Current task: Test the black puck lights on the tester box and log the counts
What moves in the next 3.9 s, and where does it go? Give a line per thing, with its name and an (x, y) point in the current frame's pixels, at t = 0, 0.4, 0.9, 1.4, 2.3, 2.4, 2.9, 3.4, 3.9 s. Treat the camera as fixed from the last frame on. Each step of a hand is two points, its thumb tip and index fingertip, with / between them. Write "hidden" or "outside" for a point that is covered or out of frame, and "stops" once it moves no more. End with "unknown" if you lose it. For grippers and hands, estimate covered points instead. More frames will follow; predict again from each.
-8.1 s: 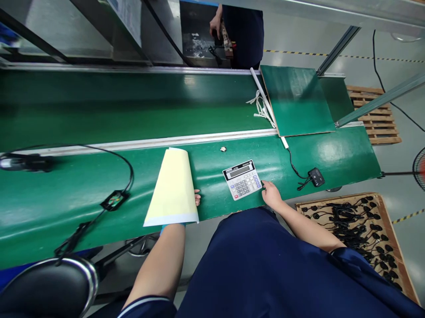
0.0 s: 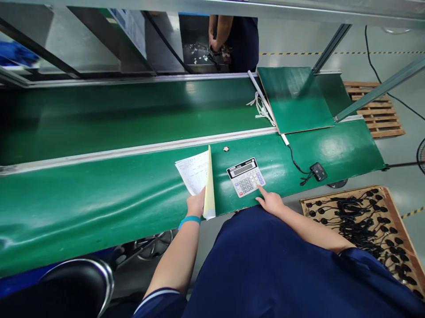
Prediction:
right hand: (258, 198)/(260, 183) (257, 198)/(260, 183) (257, 198)/(258, 184) (255, 198)/(256, 184) (251, 198)/(251, 183) (250, 197)/(250, 183) (247, 198)/(247, 185) (251, 194)/(253, 180) (261, 194)/(265, 188)

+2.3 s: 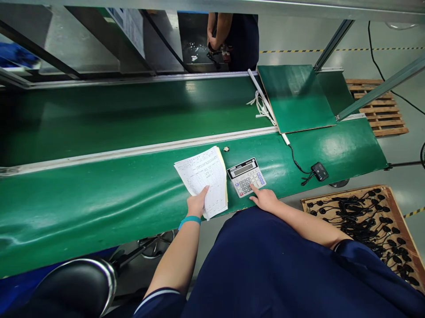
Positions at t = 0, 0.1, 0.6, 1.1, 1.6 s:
right hand: (251, 198)/(251, 184) (250, 198)/(250, 184) (247, 198)/(247, 185) (251, 195)/(253, 180) (262, 195)/(265, 189)

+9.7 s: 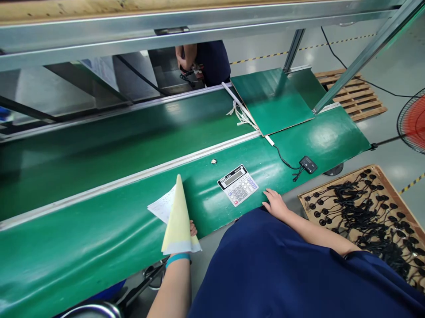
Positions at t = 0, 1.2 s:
right hand: (265, 202)/(264, 192) (247, 212)/(237, 203)

